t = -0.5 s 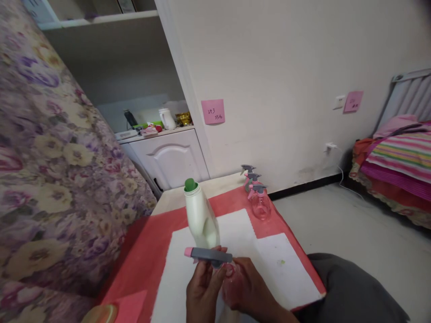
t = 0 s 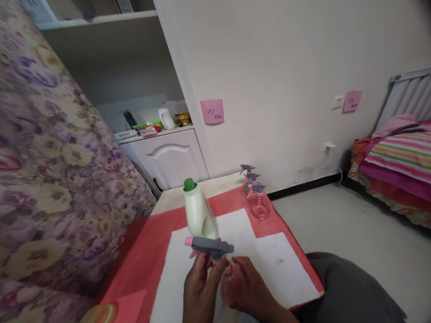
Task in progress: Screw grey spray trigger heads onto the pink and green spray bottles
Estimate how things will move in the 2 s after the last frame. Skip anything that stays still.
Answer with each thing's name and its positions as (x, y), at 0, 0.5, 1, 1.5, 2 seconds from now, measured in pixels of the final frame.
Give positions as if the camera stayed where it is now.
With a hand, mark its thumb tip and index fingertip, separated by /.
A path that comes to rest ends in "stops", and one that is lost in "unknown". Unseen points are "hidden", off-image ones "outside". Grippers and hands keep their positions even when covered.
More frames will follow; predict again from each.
grey spray trigger head with pink nozzle: (211, 247) (200, 251) (151, 249) (175, 270) (174, 270)
left hand: (223, 258)/(219, 245) (211, 262)/(210, 249) (158, 257)/(156, 254) (165, 282)/(172, 280) (161, 286)/(168, 269)

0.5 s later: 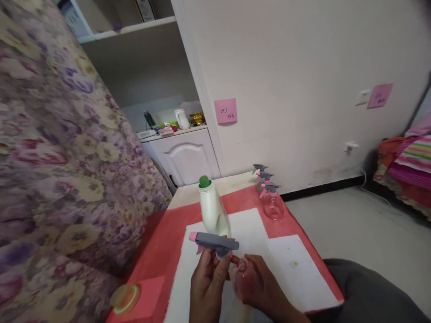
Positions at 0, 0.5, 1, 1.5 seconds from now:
grey spray trigger head with pink nozzle: (215, 243) (170, 238) (190, 260) (188, 260)
left hand: (227, 254)/(225, 243) (176, 246)/(174, 243) (181, 270)/(187, 269) (177, 273)/(183, 259)

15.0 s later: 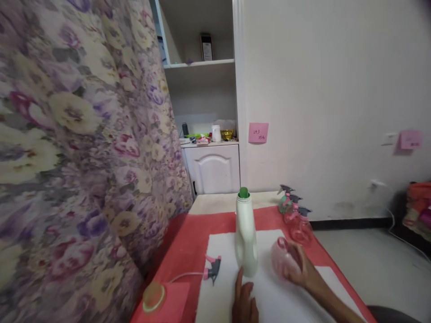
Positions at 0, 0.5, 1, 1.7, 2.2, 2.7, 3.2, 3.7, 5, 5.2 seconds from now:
translucent pink spray bottle: (284, 258) (284, 293) (283, 292) (281, 291) (280, 291) (283, 295) (287, 293) (289, 291) (296, 298) (298, 299)
grey spray trigger head with pink nozzle: (213, 268) (215, 267) (213, 261) (237, 243) (272, 252) (275, 259) (274, 263) (275, 262) (281, 265) (281, 266)
left hand: (250, 299)/(254, 286) (214, 280)/(218, 268) (210, 271)/(215, 268) (263, 250)/(248, 237) (293, 262)/(281, 249) (292, 268)/(282, 258) (288, 271)/(280, 262) (289, 273)/(280, 263) (294, 277)/(293, 274) (290, 279)/(291, 270)
right hand: (284, 264)/(286, 242) (285, 305)/(286, 271) (284, 306)/(283, 271) (285, 310)/(282, 270) (281, 307)/(281, 269) (281, 311)/(280, 268) (281, 307)/(283, 266) (284, 308)/(286, 267) (297, 288)/(291, 266) (293, 281)/(286, 264)

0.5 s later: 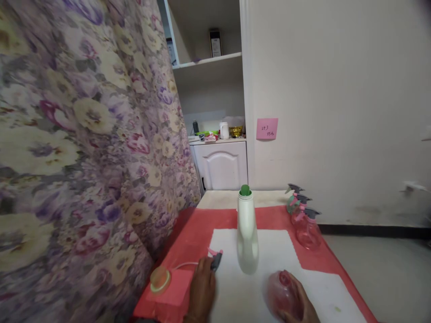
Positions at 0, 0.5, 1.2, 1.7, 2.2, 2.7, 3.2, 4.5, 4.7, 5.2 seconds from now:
translucent pink spray bottle: (281, 294) (280, 293) (278, 292) (277, 292) (281, 296) (284, 295) (285, 293) (290, 301) (291, 303) (290, 309)
grey spray trigger head with pink nozzle: (215, 260) (214, 254) (228, 240) (265, 253) (273, 260) (272, 263) (273, 262) (278, 267) stops
left hand: (213, 272)/(218, 261) (209, 263)/(215, 261) (249, 251)/(239, 235) (284, 266)/(275, 251) (287, 271)/(279, 259) (284, 273)/(278, 263) (285, 275)/(278, 264) (289, 280)/(289, 277) (285, 281)/(287, 273) (284, 292)/(288, 274)
right hand: (281, 306)/(285, 273) (280, 307)/(283, 273) (281, 312)/(281, 271) (277, 307)/(280, 270) (277, 312)/(279, 269) (276, 308)/(281, 268) (279, 309)/(285, 269) (292, 292)/(289, 269) (288, 284)/(281, 267) (287, 282)/(281, 273)

